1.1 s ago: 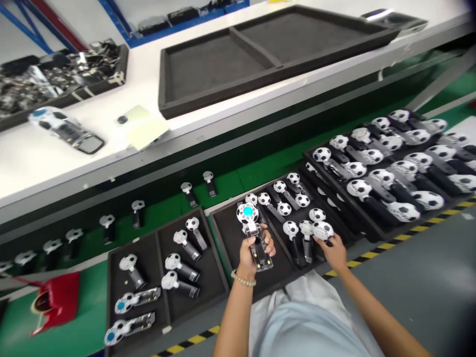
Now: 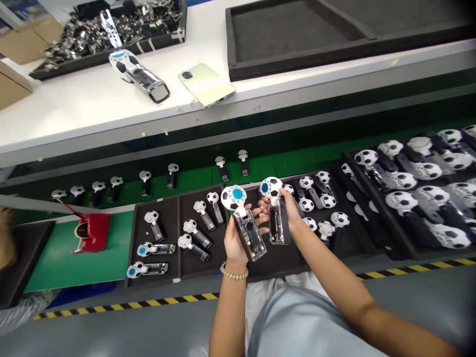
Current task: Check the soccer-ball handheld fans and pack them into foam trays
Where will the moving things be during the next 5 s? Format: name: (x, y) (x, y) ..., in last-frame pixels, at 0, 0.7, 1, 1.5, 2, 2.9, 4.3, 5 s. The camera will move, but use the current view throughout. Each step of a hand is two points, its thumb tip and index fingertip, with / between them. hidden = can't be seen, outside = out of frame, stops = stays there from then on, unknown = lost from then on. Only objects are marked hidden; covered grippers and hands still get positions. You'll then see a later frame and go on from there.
soccer-ball handheld fan: (244, 222) (228, 225) (226, 224) (222, 223) (242, 203) (248, 198) (252, 204) (251, 199)
soccer-ball handheld fan: (275, 209) (258, 214) (252, 206) (244, 206) (255, 201) stops
soccer-ball handheld fan: (289, 191) (289, 191) (289, 191) (289, 191) (289, 191) (289, 191) (276, 194) (277, 197)
left hand: (234, 216)/(249, 208) (238, 220)/(229, 221) (235, 219)/(228, 221) (229, 218)/(232, 222) (247, 205)/(243, 203) (251, 202)/(250, 202) (248, 207)/(247, 204) (257, 213)/(246, 202)
right hand: (277, 189)/(267, 202) (251, 208)/(252, 211) (246, 206)/(249, 204) (251, 206)/(241, 200) (249, 205)/(255, 203) (272, 214)/(271, 207) (278, 206)/(284, 202) (277, 202)/(282, 207)

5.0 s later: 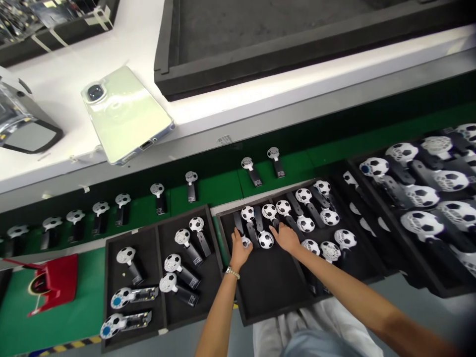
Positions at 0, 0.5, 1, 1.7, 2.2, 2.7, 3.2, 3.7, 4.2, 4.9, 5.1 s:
soccer-ball handheld fan: (276, 162) (276, 162) (283, 156) (316, 166) (319, 186) (253, 233) (225, 232) (177, 255) (147, 244) stops
soccer-ball handheld fan: (251, 172) (251, 172) (251, 172) (273, 189) (311, 217) outside outside outside outside (199, 276) (219, 253)
left hand: (251, 243)/(237, 227) (252, 240)/(236, 228) (243, 236)/(232, 229) unknown
right hand: (273, 227)/(279, 230) (266, 226)/(271, 229) (280, 170)/(287, 162) (315, 170)/(305, 172) (321, 181)/(302, 179) (257, 238)/(229, 241) (216, 256)/(185, 263) (154, 285)/(160, 282) (144, 303)/(147, 298) (301, 256)/(298, 250) (332, 262)/(354, 259)

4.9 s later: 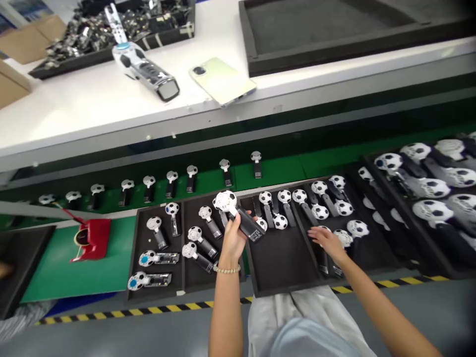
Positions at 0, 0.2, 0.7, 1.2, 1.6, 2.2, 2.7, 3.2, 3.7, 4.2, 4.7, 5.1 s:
soccer-ball handheld fan: (238, 214) (246, 211) (247, 209) stops
soccer-ball handheld fan: (357, 235) (358, 236) (361, 243) (307, 247) (336, 236) (403, 231) (452, 244) outside (426, 244) (406, 230) (385, 244) (389, 241)
soccer-ball handheld fan: (341, 248) (341, 248) (341, 248) (341, 248) (345, 247) (366, 237) (462, 234) (455, 228) (418, 231) (372, 228) (376, 229) (376, 232)
soccer-ball handheld fan: (324, 251) (324, 251) (324, 251) (324, 251) (324, 251) (324, 251) (324, 251) (324, 251) (324, 251) (324, 251) (324, 251) (325, 239)
left hand: (238, 214)/(243, 212) (253, 211)/(251, 209) (255, 210)/(251, 214) (307, 245)/(298, 240) (320, 221)/(333, 222) (365, 216)/(385, 212) (393, 224)/(420, 219) (433, 233)/(452, 233) (407, 229)/(380, 225) (403, 227)/(368, 220) (379, 261)/(368, 243) (363, 239)/(345, 226)
right hand: (315, 232)/(312, 229) (343, 245)/(365, 245) (354, 248)/(357, 256) (306, 266)/(306, 253) (343, 243)/(347, 245) (380, 238)/(370, 236) outside/(466, 225) outside/(470, 223) (428, 220)/(417, 221) (376, 236)/(379, 231) (382, 250)/(371, 228) (380, 251)/(383, 250)

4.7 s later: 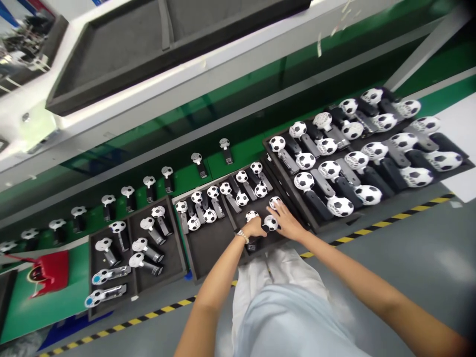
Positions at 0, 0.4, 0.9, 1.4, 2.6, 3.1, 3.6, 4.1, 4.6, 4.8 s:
soccer-ball handheld fan: (266, 223) (279, 218) (271, 220) (272, 228) stops
soccer-ball handheld fan: (252, 225) (251, 225) (247, 221) (224, 219) (202, 213) (223, 223) (252, 241) (256, 238) stops
soccer-ball handheld fan: (226, 150) (226, 150) (226, 150) (226, 150) (233, 182) (265, 221) (263, 219) (258, 224) stops
soccer-ball handheld fan: (199, 165) (199, 165) (199, 165) (199, 165) (199, 165) (199, 165) (199, 165) (199, 165) (247, 150) (241, 151)
left hand: (267, 238)/(266, 224) (257, 222)/(248, 214) (236, 228)/(245, 221) (197, 230)/(214, 216) (179, 215)/(190, 203) (215, 228)/(215, 218) (247, 235)/(252, 237) (228, 234)/(226, 231) (163, 226)/(153, 227) (161, 220)/(153, 222)
right hand: (278, 226)/(269, 210) (279, 226)/(283, 225) (273, 226)/(277, 219) (253, 204)/(258, 198) (218, 196)/(212, 191) (262, 235)/(264, 229) (263, 234)/(269, 233) (240, 186)/(244, 182) (223, 159)/(226, 158) (214, 159)/(214, 158)

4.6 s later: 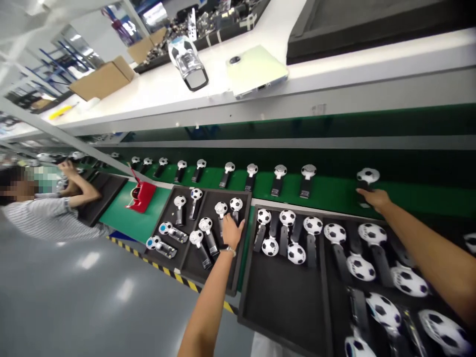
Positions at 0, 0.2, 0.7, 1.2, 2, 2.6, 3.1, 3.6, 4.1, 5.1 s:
soccer-ball handheld fan: (358, 332) (358, 332) (358, 332) (358, 332) (358, 332) (364, 346) stops
soccer-ball handheld fan: (367, 185) (370, 179) (437, 232) hidden (345, 312) stops
soccer-ball handheld fan: (236, 210) (234, 210) (268, 236) (302, 248) (271, 287) (309, 305) (311, 308) (319, 325) stops
soccer-ball handheld fan: (306, 180) (306, 180) (306, 180) (306, 180) (306, 180) (306, 180) (306, 180) (350, 176) (312, 157) (294, 227)
soccer-ball handheld fan: (222, 215) (222, 215) (222, 215) (222, 215) (222, 215) (222, 215) (222, 215) (222, 215) (222, 215) (261, 221)
left hand: (242, 221)/(231, 215) (243, 214)/(233, 209) (259, 223)/(283, 224) (291, 235)/(328, 243) (280, 292)/(279, 287) (326, 321)/(327, 335) (324, 320)/(322, 317) (328, 332)/(332, 326) (230, 215)/(220, 212) (249, 223)/(268, 221)
right hand: (355, 188)/(359, 188) (368, 186)/(363, 185) (369, 218)/(333, 205) (398, 268)/(360, 255) (334, 317)/(335, 307) (353, 310)/(347, 297) (350, 211)/(352, 205) (341, 194)/(351, 194) (328, 199)/(321, 196) (303, 247)/(293, 228)

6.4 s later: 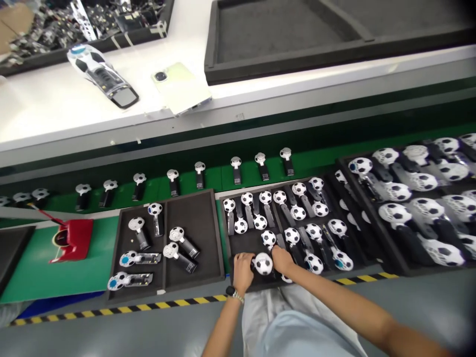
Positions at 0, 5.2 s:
right hand: (270, 258)/(273, 254) outside/(292, 345)

